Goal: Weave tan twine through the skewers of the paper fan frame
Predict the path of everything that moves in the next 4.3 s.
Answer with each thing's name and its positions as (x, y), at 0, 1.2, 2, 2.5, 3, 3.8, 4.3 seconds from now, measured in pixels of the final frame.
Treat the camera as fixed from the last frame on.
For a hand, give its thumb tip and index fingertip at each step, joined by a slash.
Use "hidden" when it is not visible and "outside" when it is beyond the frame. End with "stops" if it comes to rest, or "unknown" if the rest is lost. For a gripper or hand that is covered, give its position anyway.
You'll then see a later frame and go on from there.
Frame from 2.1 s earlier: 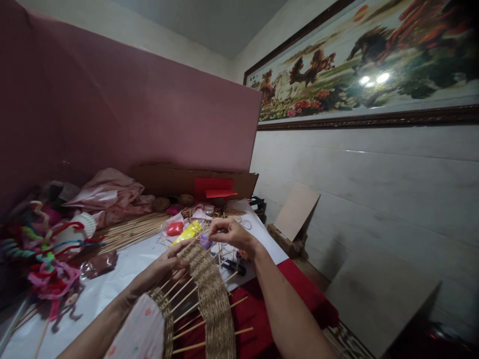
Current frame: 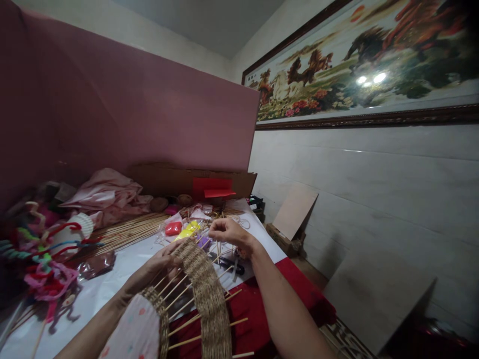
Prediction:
woven twine fan with skewers: (180, 304) (177, 300) (172, 302) (170, 302) (168, 299) (164, 298) (159, 304)
left hand: (185, 258)/(196, 240) (180, 257)/(194, 238) (170, 252)/(180, 226) (168, 251)/(178, 225) (162, 248)/(173, 223) (156, 248)/(171, 221) (153, 244)/(164, 221)
right hand: (206, 235)/(212, 236) (206, 258)/(209, 256) (207, 240)/(207, 239) (202, 250)/(207, 249) (204, 246)/(207, 247) (199, 260)/(198, 257) (200, 253)/(197, 251)

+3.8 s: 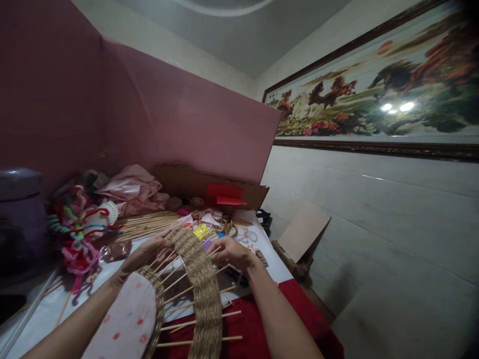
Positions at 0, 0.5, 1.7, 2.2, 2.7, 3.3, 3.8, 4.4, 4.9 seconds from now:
woven twine fan with skewers: (174, 291) (168, 296) hidden (165, 294) (164, 294) (163, 297) (161, 293) (158, 289) (159, 288)
right hand: (208, 261)/(207, 259) (210, 255)/(207, 253) (221, 258)/(216, 259) (217, 268)/(216, 270) (221, 272)/(218, 276) (221, 278)/(215, 281) (228, 269)/(224, 275) (225, 287)/(213, 286) (221, 289)/(211, 285)

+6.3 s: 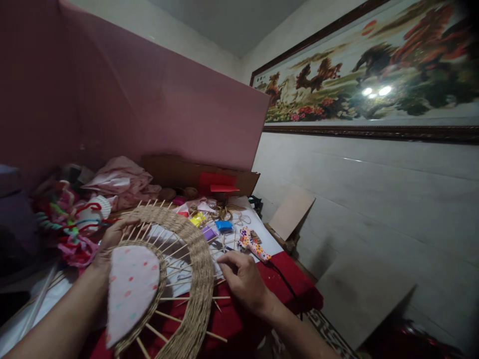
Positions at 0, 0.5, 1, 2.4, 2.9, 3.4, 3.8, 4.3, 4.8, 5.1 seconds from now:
woven twine fan with skewers: (166, 273) (167, 273) (169, 288) (192, 272) (189, 273) (185, 271) (184, 269) (182, 266) (174, 260) (171, 258)
left hand: (142, 224)/(145, 218) (140, 224)/(145, 219) (152, 224)/(153, 217) (203, 253)/(203, 249) (201, 249)/(201, 247) (198, 245)/(198, 243) (195, 243)/(194, 240) (193, 239)/(189, 238) (189, 236)/(186, 234) (188, 235)/(185, 233)
right hand: (224, 264)/(216, 267) (224, 271)/(216, 269) (216, 281)/(216, 284) (238, 267)/(228, 262) (245, 269)/(237, 270) (236, 283)/(224, 281) (234, 286)/(224, 284) (235, 287)/(224, 284) (240, 302)/(227, 297) (238, 299)/(228, 294)

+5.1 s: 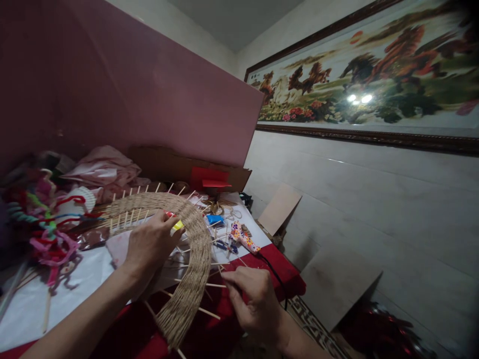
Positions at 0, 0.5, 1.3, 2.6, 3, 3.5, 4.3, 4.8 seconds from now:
woven twine fan with skewers: (163, 249) (153, 242) (130, 226) (134, 229) (137, 217) (131, 191) (151, 202) (159, 245)
left hand: (180, 228)/(177, 226) (174, 220)/(166, 221) (152, 205)/(146, 205) (159, 206)/(152, 208) (163, 197)/(155, 196) (163, 176)/(147, 177) (178, 182)/(164, 185) (175, 224)/(169, 225)
right hand: (230, 286)/(220, 282) (224, 288)/(216, 284) (221, 278)/(211, 275) (209, 284)/(199, 282) (210, 280)/(201, 274) (216, 265)/(207, 262) (229, 249)/(226, 252) (221, 286)/(225, 287)

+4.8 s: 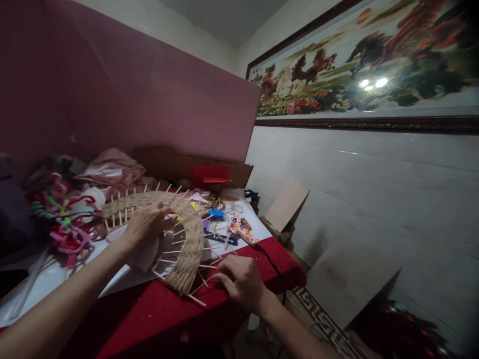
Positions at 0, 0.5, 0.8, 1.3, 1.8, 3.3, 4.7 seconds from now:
left hand: (173, 217)/(168, 218) (187, 228)/(187, 232) (218, 271)/(220, 267) (221, 264)/(212, 270) (219, 253)/(211, 268) (211, 251)/(207, 260) (214, 248)/(208, 260)
right hand: (215, 274)/(219, 275) (217, 278)/(218, 277) (217, 274)/(217, 264) (217, 272)/(219, 248) (220, 262)/(216, 259) (179, 340)/(179, 350) (219, 251)/(215, 257)

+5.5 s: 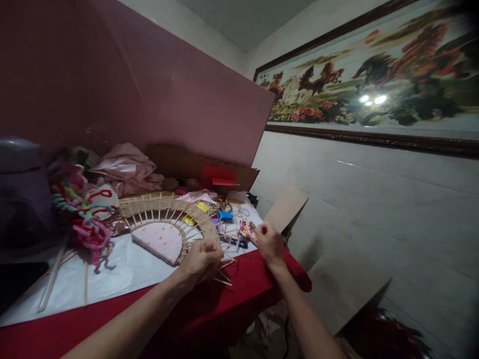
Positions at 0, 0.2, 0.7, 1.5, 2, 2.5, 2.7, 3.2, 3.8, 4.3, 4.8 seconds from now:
left hand: (229, 251)/(221, 259) (231, 252)/(224, 262) (229, 247)/(223, 259) (223, 252)/(221, 263) (218, 256)/(216, 265) (224, 253)/(222, 261) (225, 254)/(222, 264) (220, 260)/(218, 270) (205, 235)/(202, 246) (217, 322)/(211, 344) (210, 300)/(213, 311)
right hand: (256, 228)/(256, 235) (262, 241)/(258, 250) (235, 248)/(226, 248) (229, 255)/(223, 259) (228, 259)/(228, 267) (231, 253)/(231, 262) (230, 258)/(227, 264) (228, 262)/(224, 268) (236, 255)/(235, 264) (232, 254)/(230, 261) (232, 254)/(231, 258)

